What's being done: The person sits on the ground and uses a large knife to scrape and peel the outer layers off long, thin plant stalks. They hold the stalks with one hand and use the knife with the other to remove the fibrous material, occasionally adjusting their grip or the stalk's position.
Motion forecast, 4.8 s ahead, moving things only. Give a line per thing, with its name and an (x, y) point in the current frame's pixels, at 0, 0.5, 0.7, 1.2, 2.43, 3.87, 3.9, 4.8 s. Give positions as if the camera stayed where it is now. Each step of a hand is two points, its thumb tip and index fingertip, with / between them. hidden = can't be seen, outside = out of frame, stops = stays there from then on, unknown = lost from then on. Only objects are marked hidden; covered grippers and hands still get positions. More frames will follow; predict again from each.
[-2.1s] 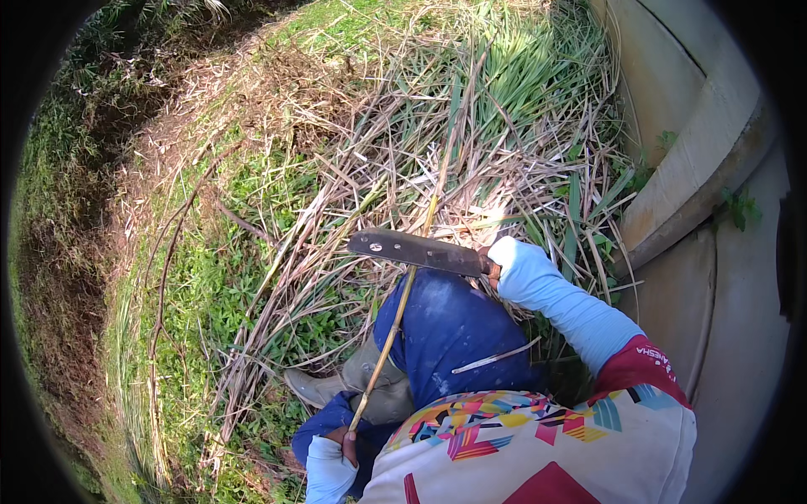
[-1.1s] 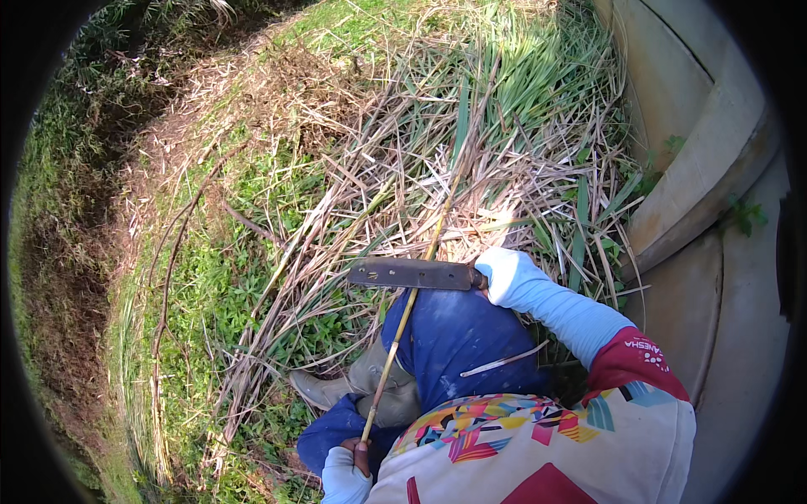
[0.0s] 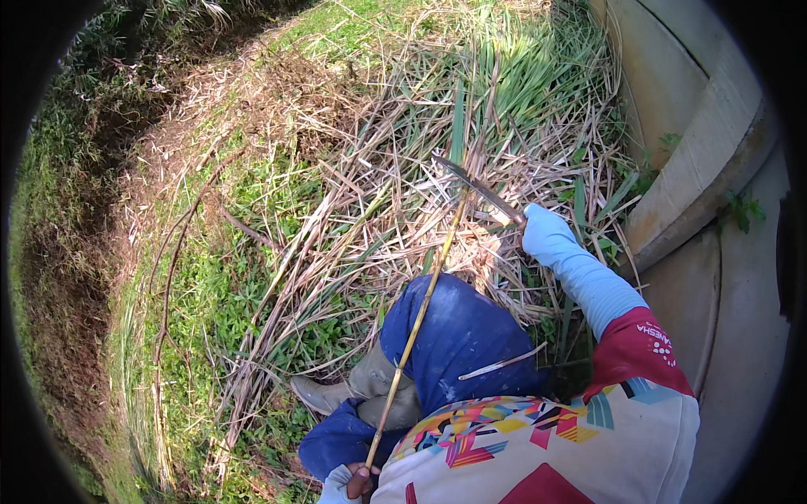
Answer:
large knife with holes in the blade: (487, 194) (470, 232) (450, 264) (439, 261) (435, 293) (450, 246) (458, 217) (420, 242)
long thin yellow plant stalk: (427, 296) (430, 279) (430, 285) (435, 287) (430, 288) (424, 289) (419, 290) (398, 286)
left hand: (366, 467)/(375, 465) (429, 337)/(415, 323) (415, 332)/(419, 329) (410, 347)/(423, 348) (407, 349)/(417, 353) (376, 399)/(375, 399) (373, 403)/(371, 403) (352, 408)/(351, 395)
right hand: (526, 234)/(527, 224) (518, 265)/(519, 255) (506, 297)/(511, 286) (489, 293)/(494, 277) (499, 301)/(507, 292) (504, 256)/(508, 251) (510, 241)/(513, 236) (476, 254)/(477, 248)

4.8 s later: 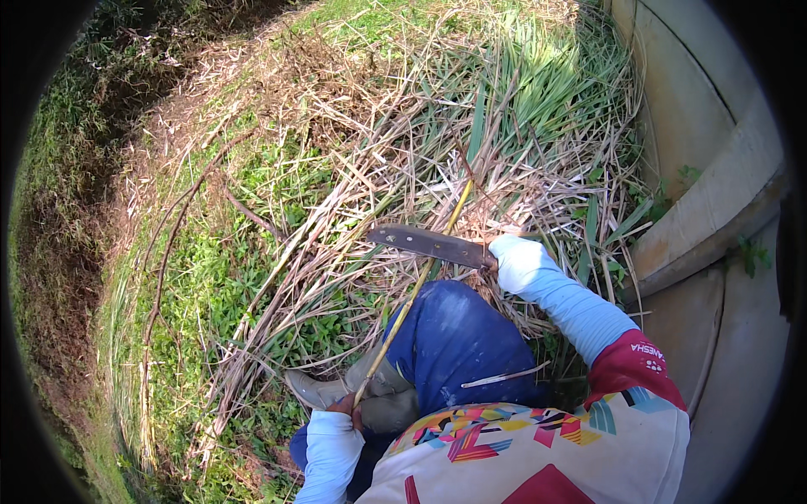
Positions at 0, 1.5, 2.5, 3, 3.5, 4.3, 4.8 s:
large knife with holes in the blade: (441, 247) (513, 178) (458, 249) (443, 270) (522, 151) (522, 169) (465, 199)
long thin yellow plant stalk: (416, 290) (430, 283) (419, 294) (416, 279) (396, 283) (402, 299) (395, 291)
left hand: (356, 409)/(356, 396) (361, 426)/(371, 427) (361, 420)/(373, 420) (401, 305)/(404, 319) (333, 401)/(333, 395) (322, 410)/(318, 408) (308, 420)/(302, 418)
right hand: (496, 266)/(498, 260) (539, 224)/(546, 216) (503, 270)/(506, 262) (498, 291)/(498, 282) (545, 186)/(547, 184) (547, 205)/(549, 203) (508, 244)/(511, 227)

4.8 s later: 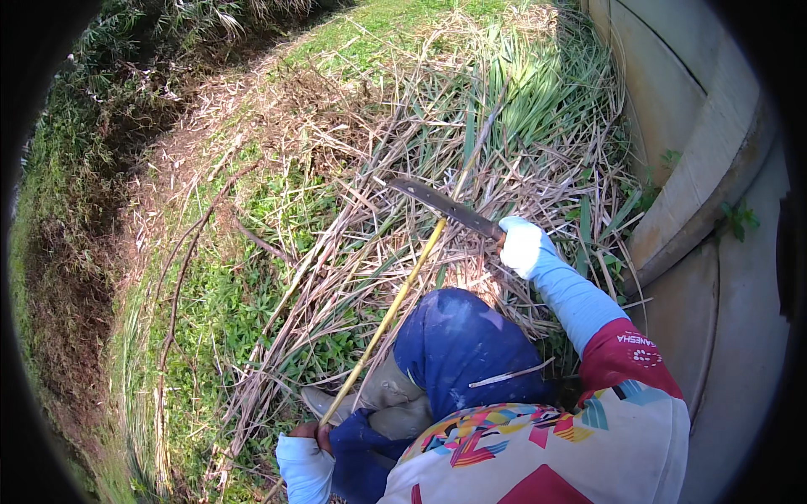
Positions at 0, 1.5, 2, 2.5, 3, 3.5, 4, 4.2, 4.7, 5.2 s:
large knife with holes in the blade: (456, 212) (480, 242) (487, 244) (425, 286) (437, 265) (479, 188) (456, 225) (506, 176) (464, 213) (438, 268)
long thin yellow plant stalk: (397, 302) (385, 274) (384, 276) (392, 292) (406, 288) (415, 282) (417, 292) (429, 288) (425, 296) (406, 298)
left hand: (323, 429)/(317, 427) (337, 387)/(337, 384) (335, 385)/(335, 381) (356, 385)/(364, 385) (363, 397)/(365, 392) (345, 453)/(346, 440) (347, 456)/(346, 455) (342, 465)/(343, 465) (335, 471)/(339, 471) (322, 455)/(328, 463)
right hand: (501, 250)/(502, 233) (516, 276)/(519, 270) (518, 286)/(521, 269) (484, 298)/(485, 293) (494, 278)/(491, 268) (514, 219)/(518, 218) (500, 246)/(501, 240) (524, 206)/(528, 206) (504, 249)/(506, 237) (491, 273)/(490, 265)

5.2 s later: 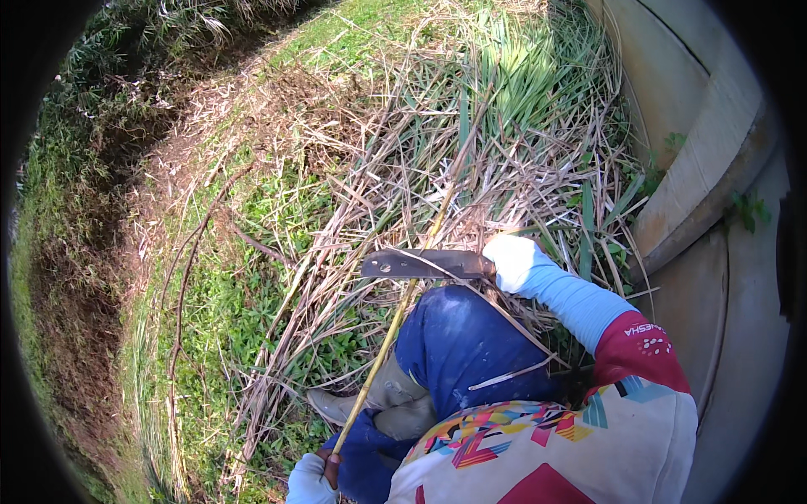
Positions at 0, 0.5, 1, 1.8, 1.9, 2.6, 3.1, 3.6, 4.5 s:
large knife with holes in the blade: (439, 263) (474, 209) (429, 303) (458, 258) (460, 279) (477, 223) (465, 257) (422, 306) (518, 164)
long thin yellow plant stalk: (406, 297) (424, 292) (420, 278) (433, 283) (429, 284) (423, 287) (420, 296) (410, 304) (423, 295)
left hand: (327, 458)/(334, 466) (339, 465)/(343, 467) (339, 456)/(333, 471) (347, 460)/(345, 465) (345, 460)/(339, 462) (337, 485)/(336, 479) (379, 404)/(380, 412) (375, 378)/(370, 377) (320, 473)/(317, 468)
right hand: (494, 267)/(492, 259) (519, 229)/(517, 221) (496, 295)/(495, 288) (512, 278)/(515, 267) (513, 275)/(517, 270) (514, 256)/(522, 247) (508, 275)/(514, 268) (484, 310)/(488, 300) (544, 196)/(548, 193)

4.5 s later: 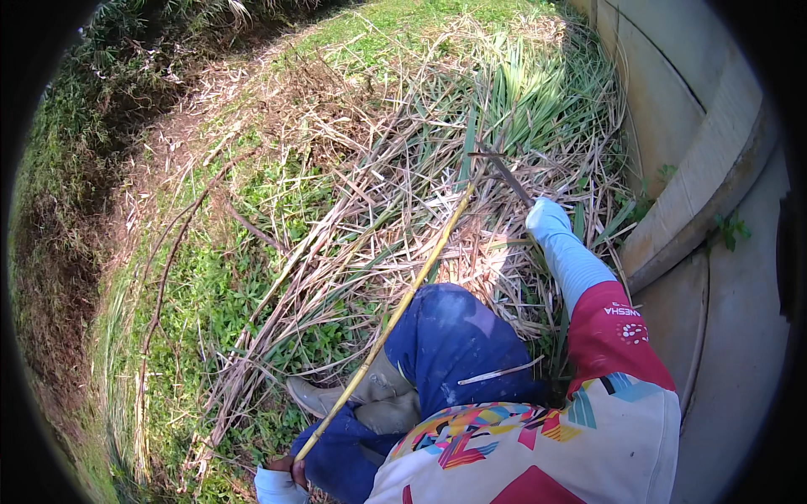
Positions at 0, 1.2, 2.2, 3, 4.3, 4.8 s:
large knife with holes in the blade: (509, 180) (396, 263) (449, 203) (453, 209) (440, 253) (423, 274)
long thin yellow plant stalk: (411, 292) (397, 244) (412, 260) (407, 287) stops
left hand: (295, 465)/(292, 460) (298, 423)/(297, 420) (306, 443)/(294, 436) (279, 475)/(288, 474) outside (363, 380)/(354, 386)
right hand: (531, 211)/(535, 209) (460, 278)/(459, 270) (488, 235)/(489, 229) (488, 246)/(489, 242) (480, 272)/(484, 266) (473, 283)/(472, 277)

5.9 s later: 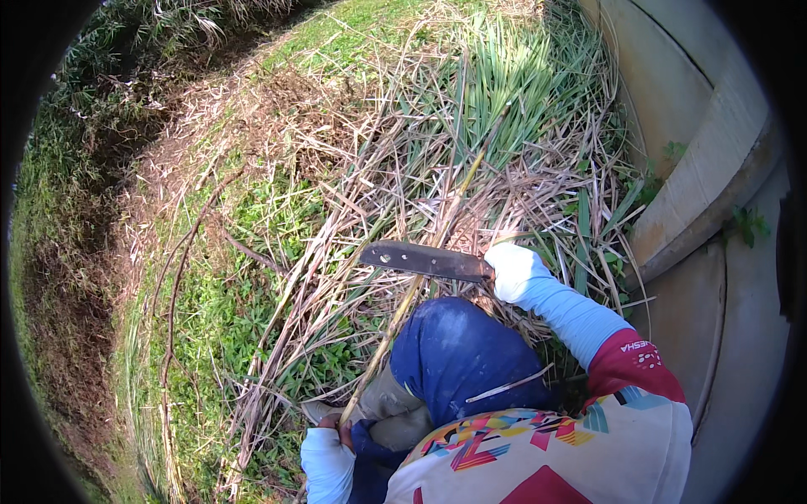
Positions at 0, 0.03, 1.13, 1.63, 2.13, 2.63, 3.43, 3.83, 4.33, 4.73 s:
large knife with holes in the blade: (436, 262) (439, 252) (511, 193) (456, 240) (477, 214) (491, 206) (492, 215) (487, 222) (494, 201) (506, 196)
long thin yellow plant stalk: (410, 295) (409, 299) (416, 308) (402, 305) (410, 308) (411, 310) (412, 314) (411, 309) (412, 327) (403, 326)
left hand: (343, 426)/(341, 423) (343, 428)/(340, 424) (311, 456)/(312, 454) (301, 448)/(301, 445) (302, 464)/(301, 461) (295, 469)/(297, 477) (287, 475)/(287, 468) (282, 469)/(279, 467) (315, 488)/(313, 496) (282, 483)/(283, 479)
right hand: (494, 269)/(494, 259) (493, 268)/(493, 259) (524, 232)/(527, 229) (501, 266)/(501, 259) (511, 247)/(515, 241) (518, 246)/(520, 240) (527, 245)/(529, 240) (521, 254)/(523, 249) (515, 237)/(519, 233) (524, 231)/(527, 229)

